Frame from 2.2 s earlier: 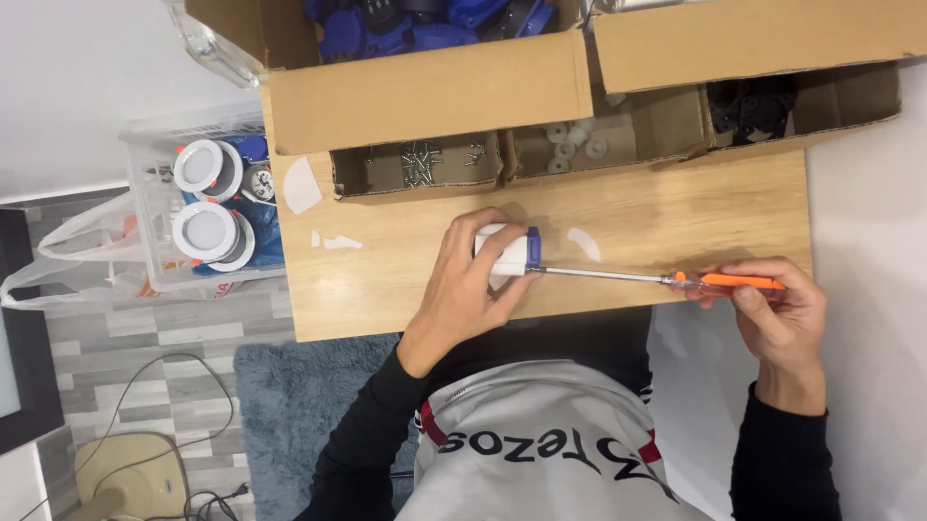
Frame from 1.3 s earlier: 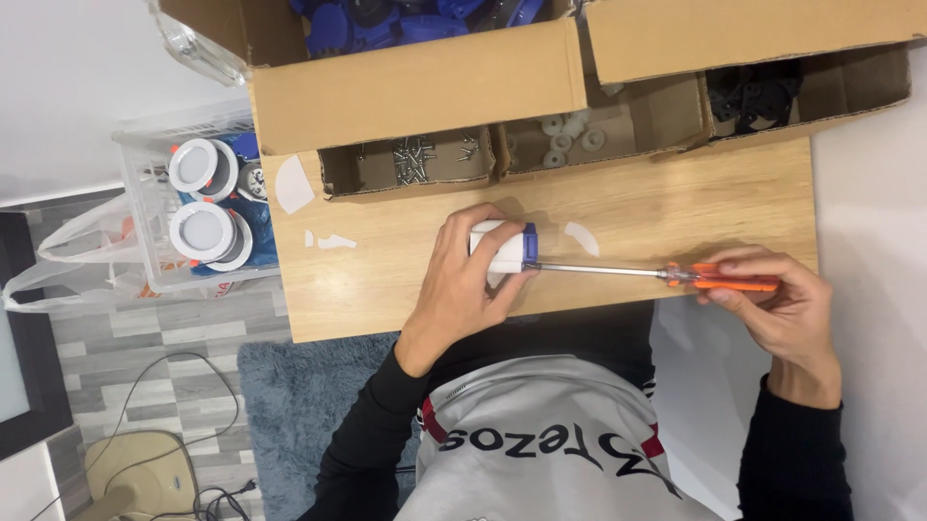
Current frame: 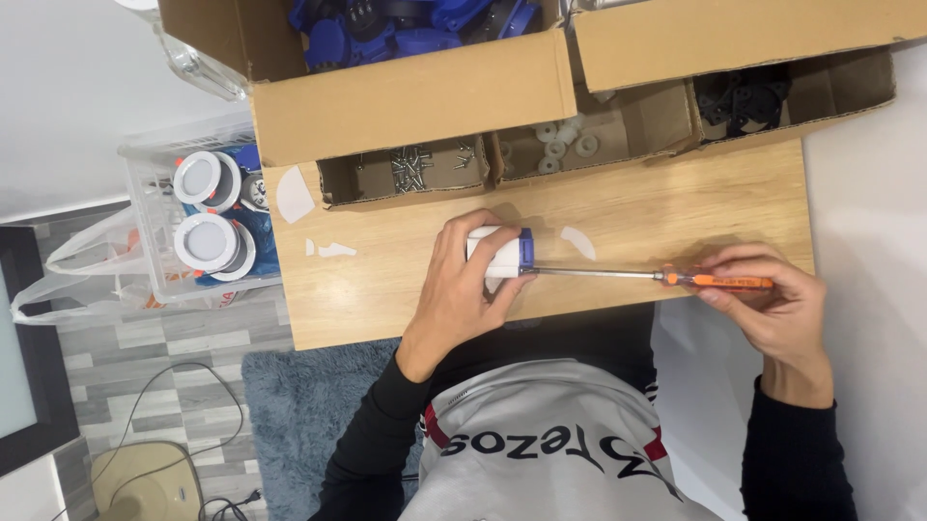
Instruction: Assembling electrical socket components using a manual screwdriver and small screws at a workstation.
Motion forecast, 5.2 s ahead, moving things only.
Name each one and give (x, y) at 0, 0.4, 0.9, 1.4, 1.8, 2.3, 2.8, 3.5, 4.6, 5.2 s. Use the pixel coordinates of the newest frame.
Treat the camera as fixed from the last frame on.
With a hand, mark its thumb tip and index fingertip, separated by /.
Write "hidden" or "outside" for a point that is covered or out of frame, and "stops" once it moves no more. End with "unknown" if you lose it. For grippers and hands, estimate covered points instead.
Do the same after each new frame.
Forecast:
orange-handled screwdriver: (660, 275) (662, 276) (662, 278) (660, 278) (660, 277) (661, 279) (661, 280) (660, 283) (666, 281) (697, 275)
small metal screw: (526, 269) (525, 269) (525, 269) (524, 269) (525, 268) (524, 268) (525, 269) (526, 272) (527, 271) (457, 197)
left hand: (534, 271)/(515, 230) (532, 271)/(514, 230) (532, 271)/(513, 230) (532, 271)/(513, 230) (534, 270)/(513, 230) (533, 271)/(514, 226) (532, 271)/(515, 225) (529, 270)/(515, 224) (523, 274)/(513, 226) (454, 205)/(448, 201)
right hand: (701, 296)/(715, 275) (709, 289)/(713, 267) (711, 279)/(711, 267) (709, 281)/(707, 266) (716, 269)/(704, 260) (705, 287)/(707, 262) (695, 316)/(707, 260) (712, 285)/(706, 270) (712, 302)/(721, 296) (748, 299)/(760, 295)

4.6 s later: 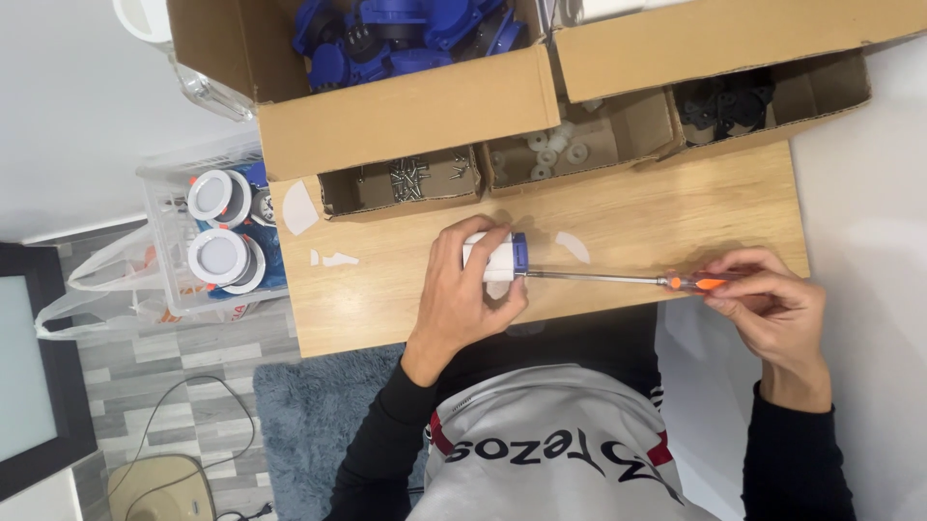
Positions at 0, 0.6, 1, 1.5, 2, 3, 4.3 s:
orange-handled screwdriver: (662, 281) (693, 274) (701, 265) (692, 273) (664, 280) (653, 284) (656, 287)
small metal screw: (523, 274) (450, 203) hidden hidden hidden hidden hidden
left hand: (518, 276)/(507, 230) (448, 210)/(441, 207) (503, 265)/(491, 237) (532, 290)/(515, 240) (531, 283)/(520, 243) stops
right hand: (708, 301)/(716, 294) (743, 297)/(755, 292) (757, 296)/(771, 277) (771, 286)/(766, 269) (736, 290)/(734, 274) (706, 308)/(707, 278) (698, 308)/(708, 284)

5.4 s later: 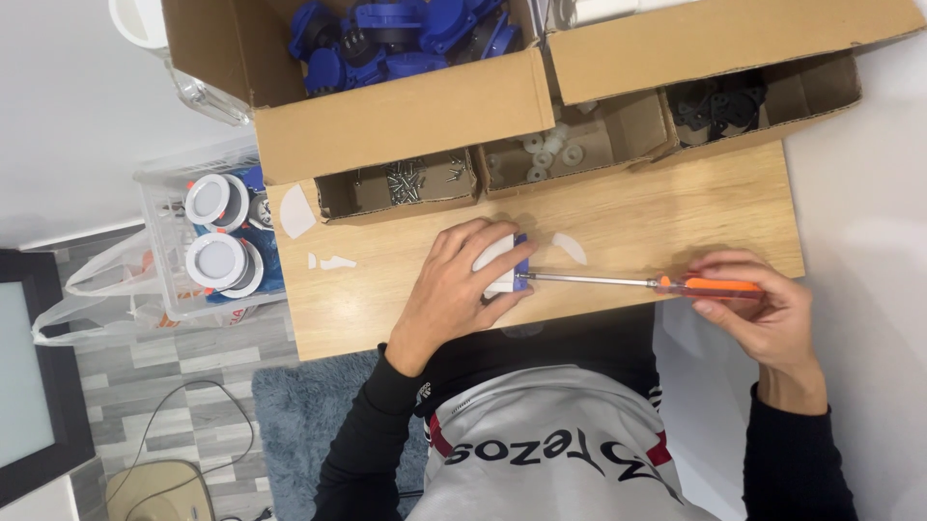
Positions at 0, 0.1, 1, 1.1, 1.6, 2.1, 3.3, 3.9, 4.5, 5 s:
orange-handled screwdriver: (653, 284) (654, 285) (654, 284) (653, 286) (652, 290) (654, 287) (657, 287) (672, 286) (692, 272) (689, 262)
small metal screw: (523, 275) (523, 276) (524, 276) (524, 276) (523, 277) (522, 277) (523, 278) (531, 271) (416, 193) hidden
left hand: (534, 287)/(530, 246) (534, 287)/(530, 246) (517, 280)/(528, 247) (518, 280)/(530, 247) (517, 280)/(528, 247) (515, 281)/(528, 247) (516, 275)/(530, 247) (530, 274)/(531, 266) (427, 192)/(403, 203) (526, 299)/(508, 230)
right hand: (696, 307)/(706, 276) (707, 289)/(694, 266) (693, 309)/(705, 278) (709, 293)/(695, 270) (691, 312)/(697, 268) (693, 313)/(705, 275) (701, 300)/(696, 278) (718, 303)/(723, 284) (741, 304)/(746, 274) (771, 278)/(762, 265)

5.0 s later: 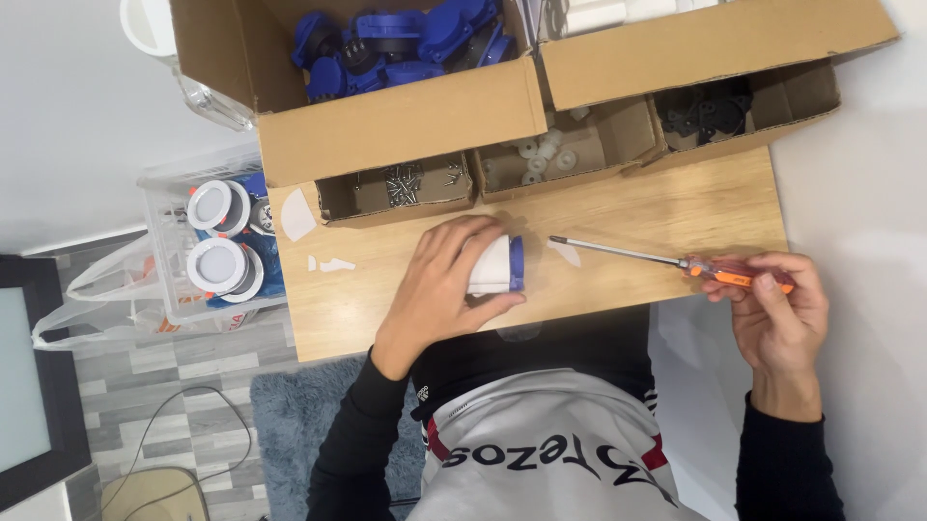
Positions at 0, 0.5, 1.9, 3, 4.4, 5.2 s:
orange-handled screwdriver: (682, 263) (674, 275) (649, 284) stops
left hand: (522, 297)/(504, 230) (522, 284)/(508, 244) (512, 277)/(522, 258) stops
right hand: (761, 278)/(753, 266) (756, 282)/(746, 273) (706, 292)/(703, 276) (708, 268)/(690, 262) (698, 299)/(712, 277) (712, 274)/(694, 268)

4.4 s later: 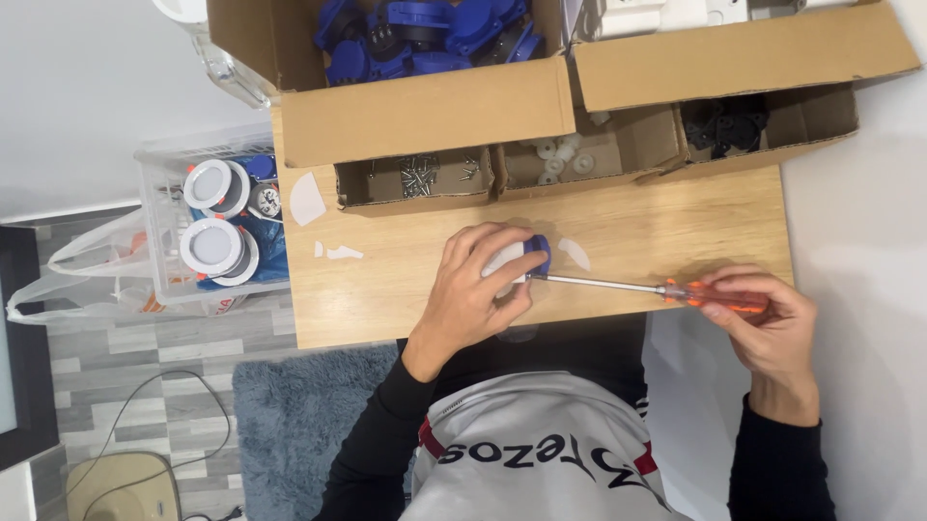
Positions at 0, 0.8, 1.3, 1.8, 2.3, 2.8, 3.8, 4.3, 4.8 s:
orange-handled screwdriver: (660, 289) (659, 292) (657, 289) (657, 283) (662, 284) (669, 297) (691, 284) (681, 293) (668, 295)
left hand: (528, 274)/(540, 259) (527, 273)/(541, 257) (528, 274)/(543, 255) (528, 273)/(544, 258) (535, 271)/(546, 259) (540, 274)/(546, 268) (546, 283)/(527, 224) (554, 295)/(540, 264) (552, 289)/(550, 265)
right hand: (704, 310)/(720, 290) (721, 286)/(702, 280) (712, 297)/(704, 273) (702, 305)/(704, 270) (698, 307)/(718, 275) (713, 316)/(724, 295) (762, 299)/(760, 282) (755, 304)/(750, 291) (736, 304)/(734, 291)

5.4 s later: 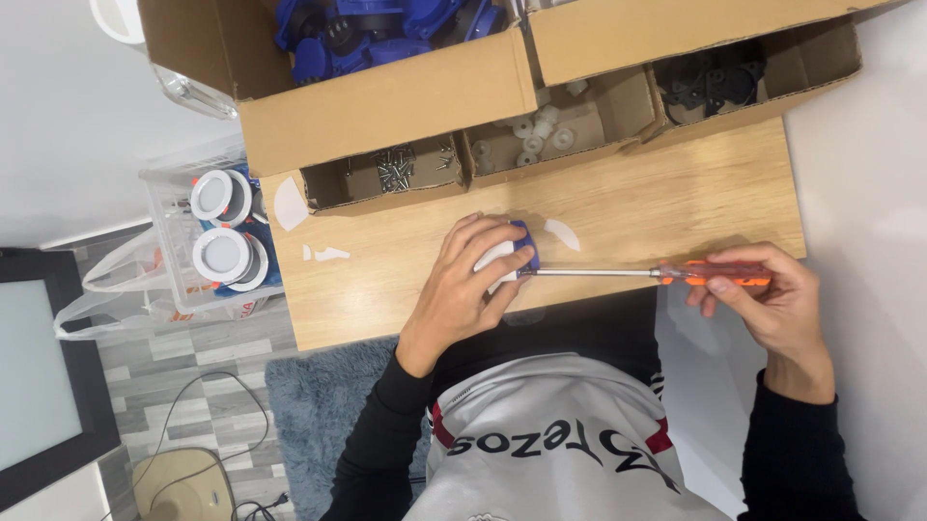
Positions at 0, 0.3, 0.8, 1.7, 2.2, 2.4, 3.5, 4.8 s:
right hand: (713, 284)/(713, 265) (706, 297)/(716, 283) (706, 293)/(712, 270) (723, 259)/(701, 252) (724, 259)/(705, 249) (711, 281)/(713, 257) (710, 272)/(707, 254) (707, 285)/(719, 263)

